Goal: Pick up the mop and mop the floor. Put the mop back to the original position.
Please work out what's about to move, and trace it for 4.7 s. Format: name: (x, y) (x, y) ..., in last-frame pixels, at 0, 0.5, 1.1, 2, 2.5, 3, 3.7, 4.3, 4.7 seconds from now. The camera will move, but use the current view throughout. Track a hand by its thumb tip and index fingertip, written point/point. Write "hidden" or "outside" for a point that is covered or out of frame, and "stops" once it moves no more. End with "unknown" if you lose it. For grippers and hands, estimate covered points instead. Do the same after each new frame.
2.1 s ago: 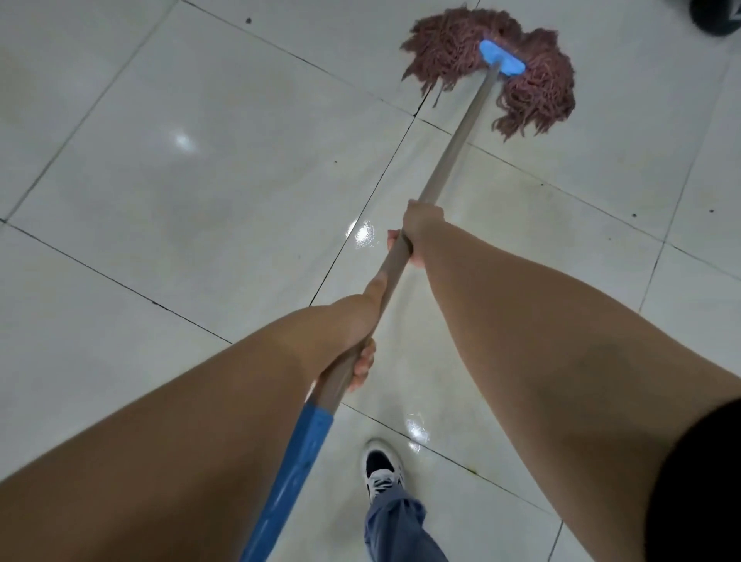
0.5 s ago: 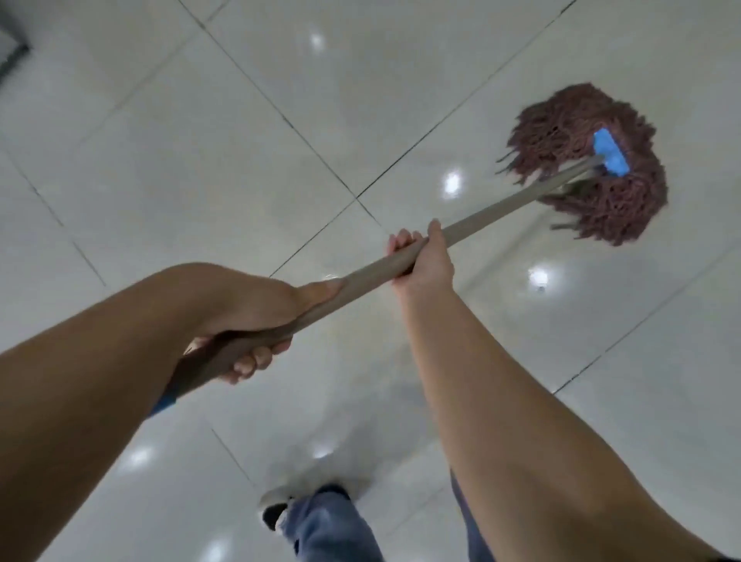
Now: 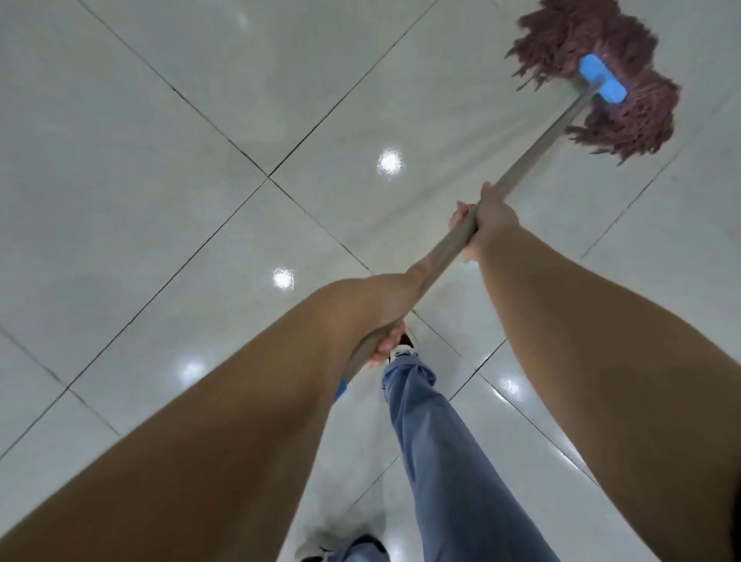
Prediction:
string mop with brown handle and blue grip: (509, 182) outside outside (543, 314) outside outside outside hidden hidden
left hand: (435, 262)/(400, 319) outside outside (478, 397)/(463, 460) outside outside outside unknown
right hand: (471, 184)/(462, 202) outside outside (506, 296)/(494, 316) unknown

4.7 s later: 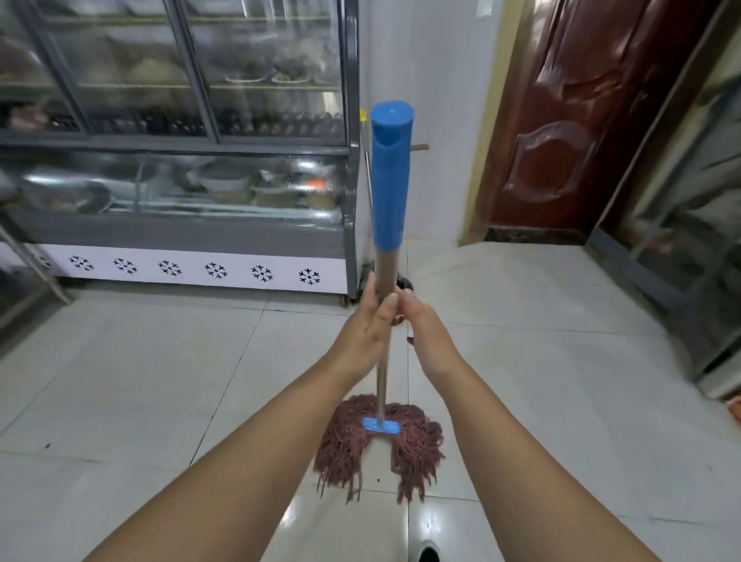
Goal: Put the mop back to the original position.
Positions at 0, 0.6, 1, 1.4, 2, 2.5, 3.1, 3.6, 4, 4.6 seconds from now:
string mop with brown handle and blue grip: (383, 348) (403, 281) (433, 233) (509, 110) (580, 49) (568, 18) (476, 17) (421, 20) (386, 49) (371, 114)
left hand: (400, 286)/(394, 269) (407, 260)/(403, 250) (431, 200)/(435, 186) (520, 64)/(523, 63) (577, 48)/(596, 73) (557, 12)/(566, 36) (488, 14)/(496, 30) (437, 10)/(443, 31) (411, 35)/(417, 53) (383, 91)/(392, 97)
right hand: (389, 286)/(366, 302) (393, 220)/(394, 224) (425, 154)/(429, 165) (528, 8)/(519, 21) outside outside outside outside outside (392, 52)/(394, 51)

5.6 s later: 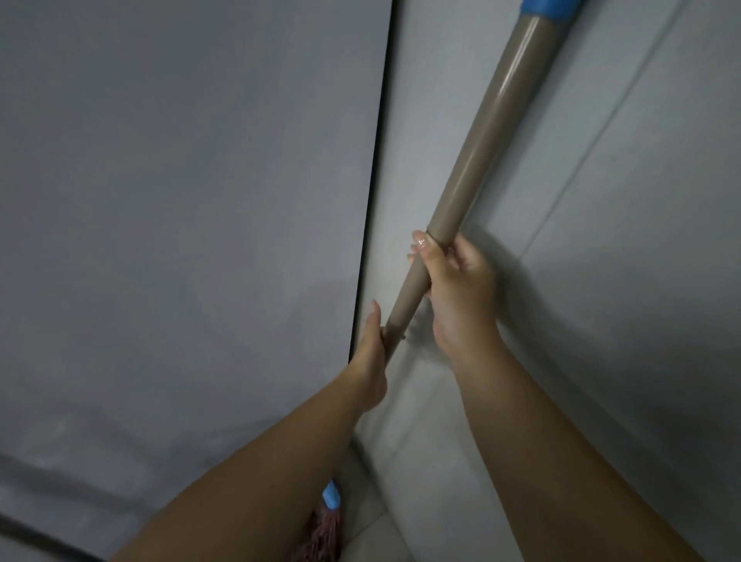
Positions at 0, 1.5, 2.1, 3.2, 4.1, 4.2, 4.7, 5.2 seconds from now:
string mop with brown handle and blue grip: (403, 311) (364, 395) stops
grey broom with yellow hanging loop: (41, 541) (41, 541) (41, 541) outside outside outside outside outside
grey long-handled dustpan: outside outside outside outside outside outside (145, 560) outside
left hand: (376, 303)/(409, 331) outside outside outside outside outside outside outside
right hand: (411, 233)/(407, 236) outside outside outside outside/(77, 549) (28, 539)/(92, 538) (118, 471)/(173, 462) (94, 513)/(144, 504)

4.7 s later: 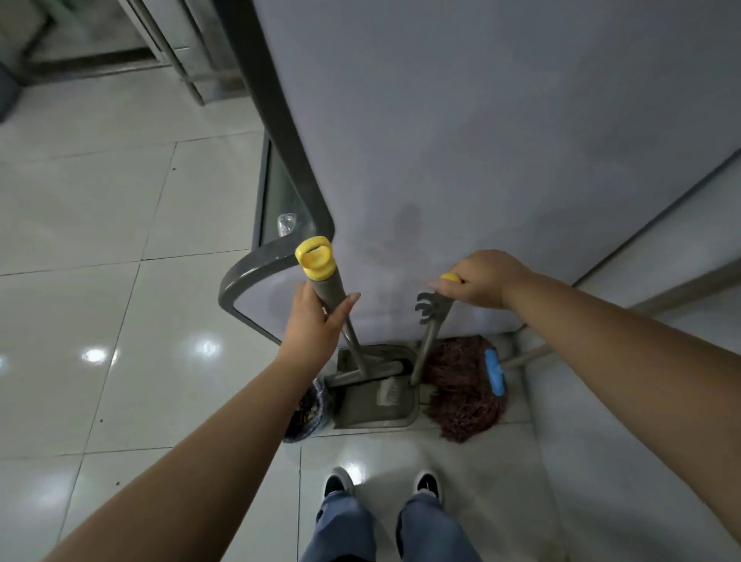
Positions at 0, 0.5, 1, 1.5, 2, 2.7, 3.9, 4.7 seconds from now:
grey broom with yellow hanging loop: (346, 330) (347, 328) (342, 306) (375, 325) (422, 336) (437, 337) (443, 341) (446, 344)
grey long-handled dustpan: (424, 353) (425, 367) (392, 386) (392, 386) (392, 386) (392, 386) (313, 363) (305, 365)
left hand: (355, 293)/(337, 298) (356, 280)/(330, 273) (336, 233)/(304, 233) (306, 283)/(322, 267) (404, 355)/(411, 332) (413, 346)/(414, 332) (412, 354)/(412, 339) (410, 355)/(406, 355)
right hand: (425, 281)/(466, 293) (421, 303)/(437, 314) (319, 327)/(333, 284) (351, 280)/(365, 298) (395, 307)/(425, 323) (387, 328)/(428, 312) (402, 321)/(432, 317) (406, 318)/(417, 316)

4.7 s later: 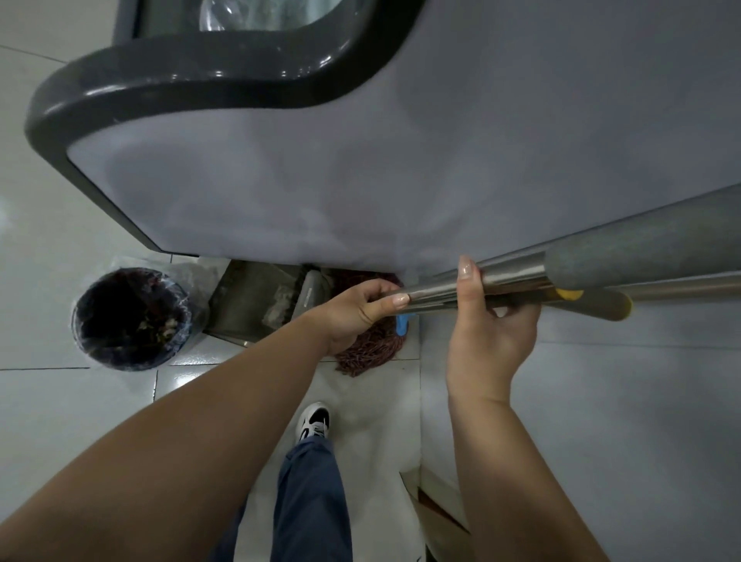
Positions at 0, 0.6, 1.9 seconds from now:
grey broom with yellow hanging loop: (434, 292) (429, 295) (428, 315)
grey long-handled dustpan: (266, 304) (262, 304) (383, 377)
left hand: (406, 303)/(404, 303) (406, 275)/(408, 277) (409, 264)/(397, 262)
right hand: (458, 259)/(494, 262) (456, 259)/(491, 264) (446, 262)/(464, 250)

